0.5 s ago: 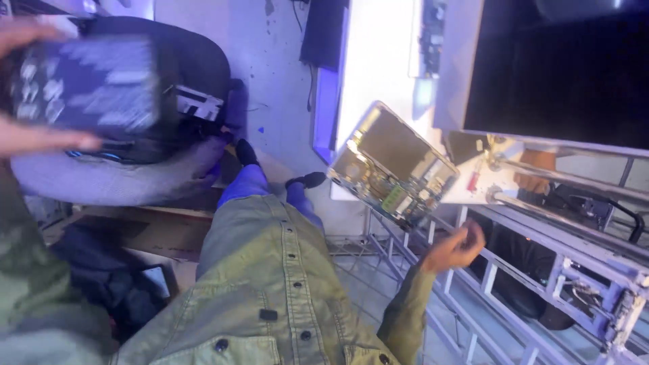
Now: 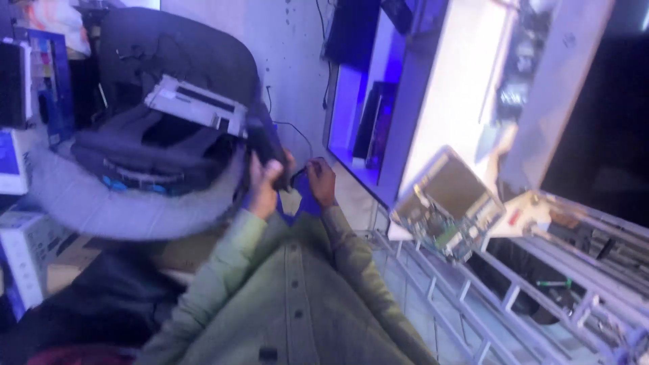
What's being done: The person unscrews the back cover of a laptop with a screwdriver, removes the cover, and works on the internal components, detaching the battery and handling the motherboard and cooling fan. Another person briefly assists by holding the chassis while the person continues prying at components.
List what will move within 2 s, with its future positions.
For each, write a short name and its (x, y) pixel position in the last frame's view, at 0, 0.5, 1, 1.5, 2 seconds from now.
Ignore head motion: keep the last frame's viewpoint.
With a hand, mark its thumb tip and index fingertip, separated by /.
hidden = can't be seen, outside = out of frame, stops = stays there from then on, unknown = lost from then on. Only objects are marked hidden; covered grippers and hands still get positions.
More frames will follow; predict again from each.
black AC power adapter: (269, 150) (287, 102) (305, 47) (314, 53) (314, 58)
left hand: (281, 163)/(270, 144) (307, 117)/(282, 99) (314, 65)/(299, 34) (316, 70)/(301, 48) (316, 73)/(303, 52)
right hand: (312, 164)/(312, 163) (329, 80)/(334, 74) (336, 47)/(337, 49) (330, 34)/(334, 31) (327, 39)/(327, 38)

